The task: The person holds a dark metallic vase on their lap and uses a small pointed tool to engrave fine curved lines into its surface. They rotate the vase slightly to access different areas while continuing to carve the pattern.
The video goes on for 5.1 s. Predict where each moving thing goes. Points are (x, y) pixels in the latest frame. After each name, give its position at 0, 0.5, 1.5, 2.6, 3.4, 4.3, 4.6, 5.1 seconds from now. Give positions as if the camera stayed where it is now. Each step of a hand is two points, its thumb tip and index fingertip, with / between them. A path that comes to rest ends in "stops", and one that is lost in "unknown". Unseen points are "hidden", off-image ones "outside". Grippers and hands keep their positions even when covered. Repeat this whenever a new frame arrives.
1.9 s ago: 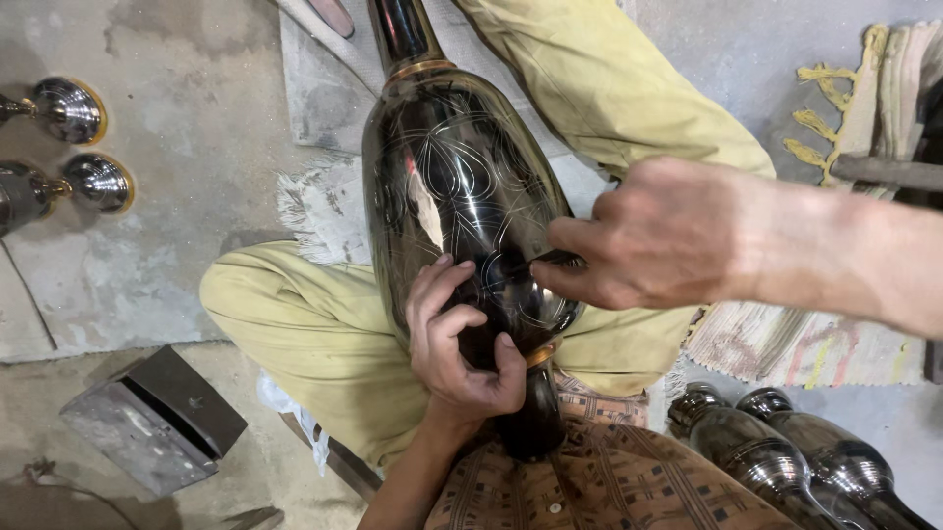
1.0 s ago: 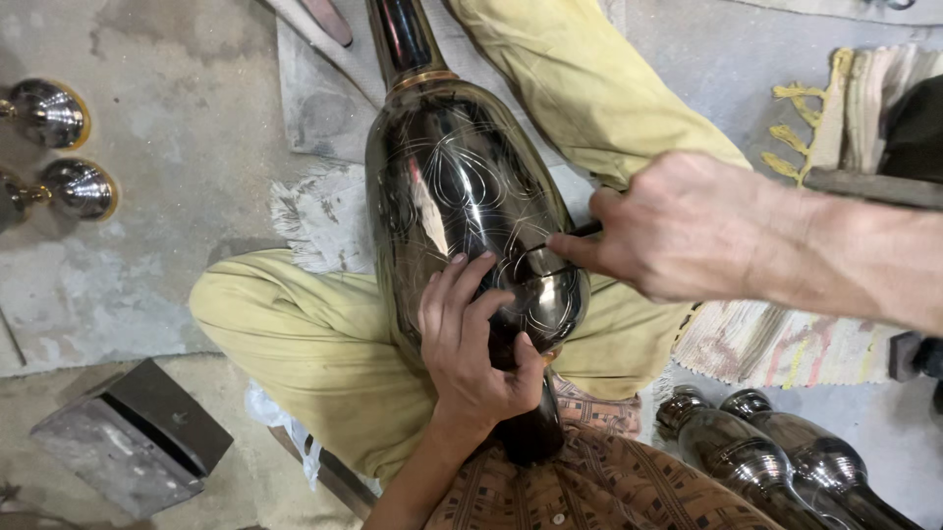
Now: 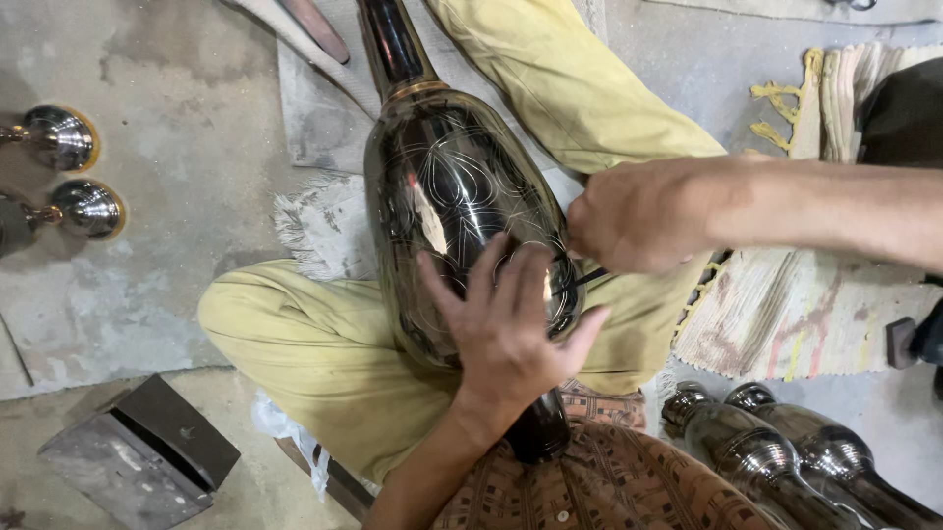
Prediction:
large dark engraved metal vase: (469, 224) (470, 230) (472, 218) (510, 211) (510, 224) (487, 227) (484, 228) (474, 215)
two-pronged metal engraving divider: (589, 274) (571, 257) hidden hidden hidden (584, 177) (597, 193) (601, 198)
left hand: (602, 301)/(540, 255) (576, 287)/(532, 232) (557, 325)/(470, 218) (558, 326)/(483, 223) (559, 334)/(477, 230) (403, 288)/(374, 234) (395, 299)/(358, 237) (640, 408)/(628, 380)
right hand: (587, 247)/(626, 267) (593, 256)/(559, 251) (581, 300)/(602, 331) (615, 250)/(662, 252) (595, 251)/(633, 236) (581, 191)/(577, 182) (587, 200)/(577, 193) (587, 203)/(575, 197)

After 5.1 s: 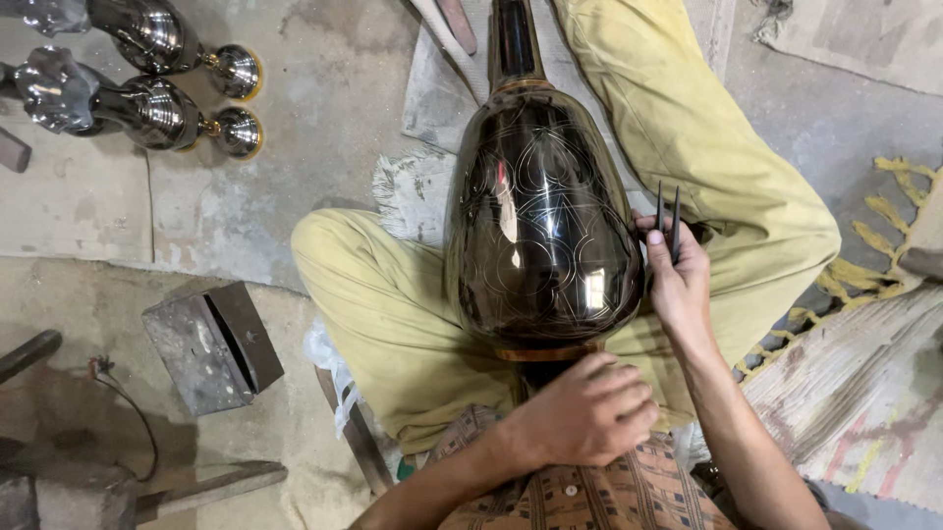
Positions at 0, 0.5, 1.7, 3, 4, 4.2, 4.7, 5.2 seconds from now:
two-pronged metal engraving divider: (667, 228) (666, 220) (671, 238) (693, 271) (662, 269) stops
left hand: (658, 436)/(653, 407) (508, 289)/(462, 236) (450, 264)/(445, 213) (584, 326)/(569, 281) (610, 327)/(613, 266) stops
right hand: (653, 229)/(642, 223) (652, 228)/(640, 228) (650, 242)/(645, 240) (681, 300)/(708, 230) (664, 298)/(662, 257) (671, 298)/(663, 259) (675, 293)/(665, 257) (674, 290)/(662, 254)

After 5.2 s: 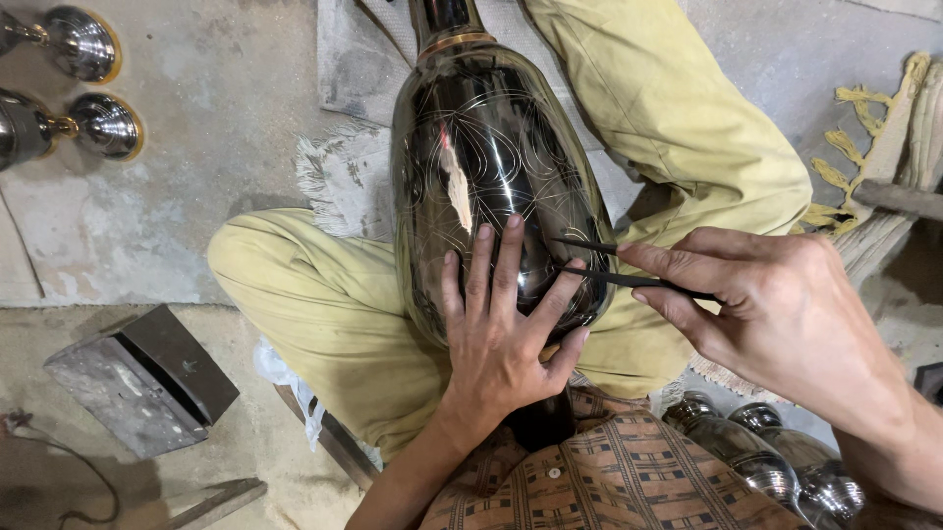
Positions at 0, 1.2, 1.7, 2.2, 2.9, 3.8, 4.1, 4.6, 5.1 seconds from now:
large dark engraved metal vase: (498, 199) (497, 200) (494, 201) (484, 208) (485, 213) (482, 218) (495, 216) (481, 210) (484, 207)
two-pronged metal engraving divider: (634, 272) (609, 261) (582, 250) (541, 247) (597, 256) (601, 281) (580, 264) (573, 283) (567, 299)
left hand: (580, 326)/(579, 264) (579, 326)/(571, 265) (529, 335)/(508, 315) (531, 335)/(510, 313) (568, 322)/(550, 270) (610, 271)/(581, 261) (589, 275)/(566, 251) (562, 319)/(482, 208) (565, 322)/(486, 207)
right hand: (650, 295)/(635, 254) (648, 272)/(618, 241) (623, 264)/(596, 241) (619, 236)/(577, 241) (680, 255)/(691, 266) (587, 260)/(629, 283) (581, 283)/(565, 239) (557, 303)/(571, 309) (629, 311)/(580, 284)

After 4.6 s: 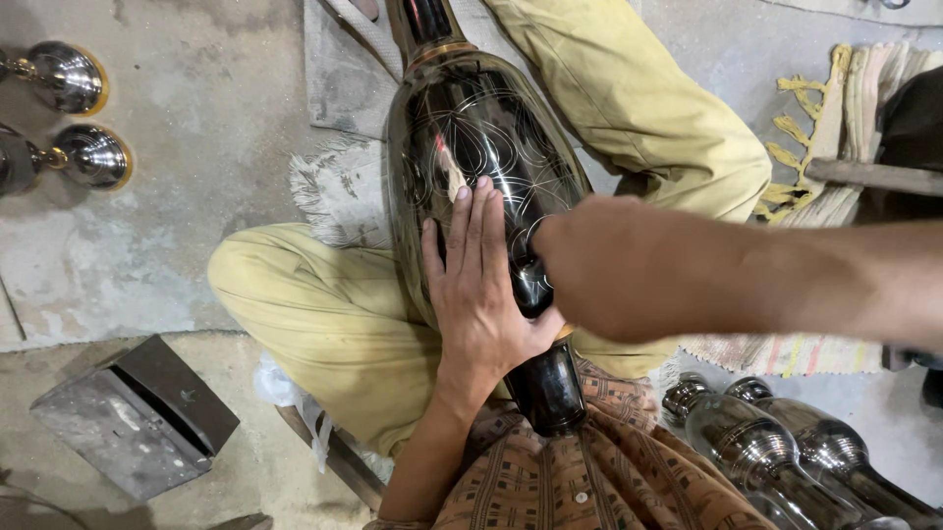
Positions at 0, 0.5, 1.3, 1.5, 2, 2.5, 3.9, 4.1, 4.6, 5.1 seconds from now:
large dark engraved metal vase: (488, 194) (491, 190) (501, 184) (505, 183) (527, 185) (507, 203) (512, 188) stops
two-pronged metal engraving divider: (584, 256) (577, 275) (601, 241) (608, 233) (624, 210) (598, 153) (654, 238) stops
left hand: (574, 295)/(490, 190) (578, 298)/(495, 188) (586, 289)/(502, 192) (586, 290)/(500, 195) (579, 296)/(491, 197) (448, 264)/(381, 202) (604, 303)/(596, 249) stops
right hand: (575, 273)/(586, 280) (640, 277)/(587, 260) (645, 230)/(666, 224) (625, 208)/(687, 197) (649, 220)/(592, 190) (594, 155)/(576, 160) (658, 261)/(646, 221) stops

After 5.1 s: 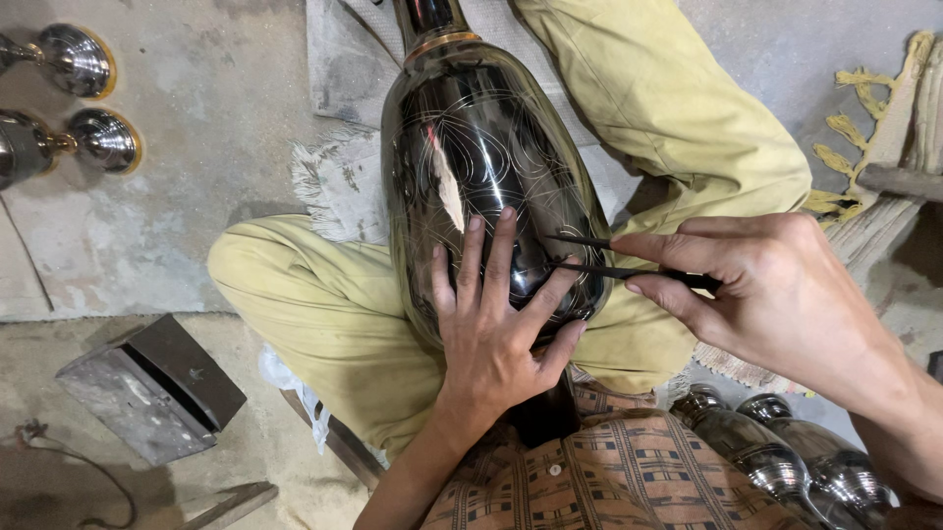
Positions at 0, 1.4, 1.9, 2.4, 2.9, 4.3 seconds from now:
large dark engraved metal vase: (491, 199) (476, 205) (473, 210) stops
two-pronged metal engraving divider: (629, 264) (524, 258) (581, 224) (576, 264) (607, 278) (566, 291)
left hand: (582, 324)/(576, 266) (528, 322)/(499, 306) (536, 322)/(516, 277) (567, 314)/(548, 260) (598, 292)/(561, 260) (553, 327)/(470, 199)
right hand: (638, 289)/(626, 250) (594, 267)/(611, 227) (655, 205)/(626, 205) (631, 266)/(656, 305) (588, 252)/(635, 275) (661, 287)/(590, 258)

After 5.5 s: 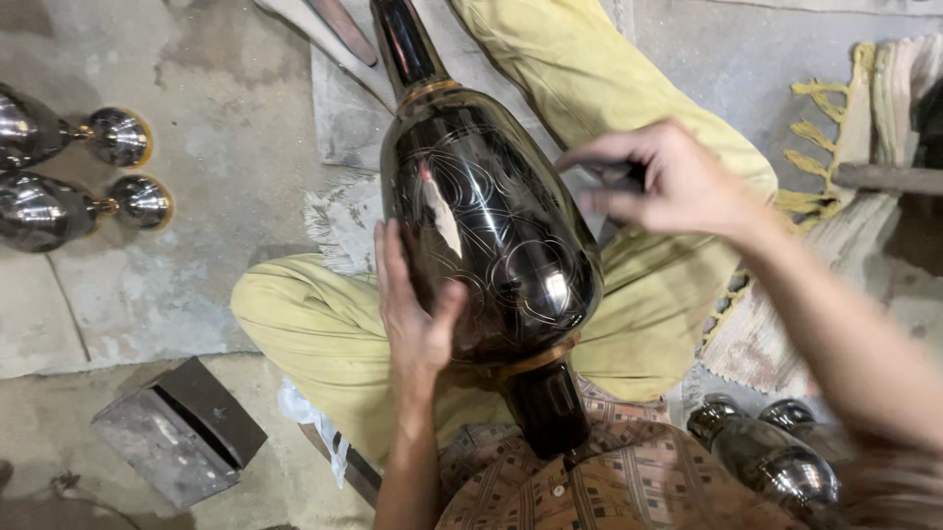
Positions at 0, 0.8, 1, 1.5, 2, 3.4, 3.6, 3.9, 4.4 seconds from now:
large dark engraved metal vase: (489, 228) (485, 221) (484, 215) (481, 205) (482, 200) (467, 209) (463, 212) stops
two-pronged metal engraving divider: (611, 175) (608, 202) (615, 218) (618, 244) (617, 238) (544, 246) (536, 248) (543, 228) (588, 247)
left hand: (453, 282)/(380, 217) (392, 282)/(378, 236) (455, 296)/(429, 263) (567, 306)/(560, 254) (568, 307)/(562, 253) (515, 323)/(487, 307) (518, 324)/(492, 305) (530, 325)/(514, 276) (544, 312)/(535, 253)
right hand: (585, 199)/(570, 180) (589, 212)/(580, 205) (608, 241)/(600, 232) (621, 264)/(612, 224) (626, 258)/(609, 223) (576, 232)/(517, 252) (583, 238)/(565, 225) (586, 207)/(525, 224) (667, 238)/(665, 250)

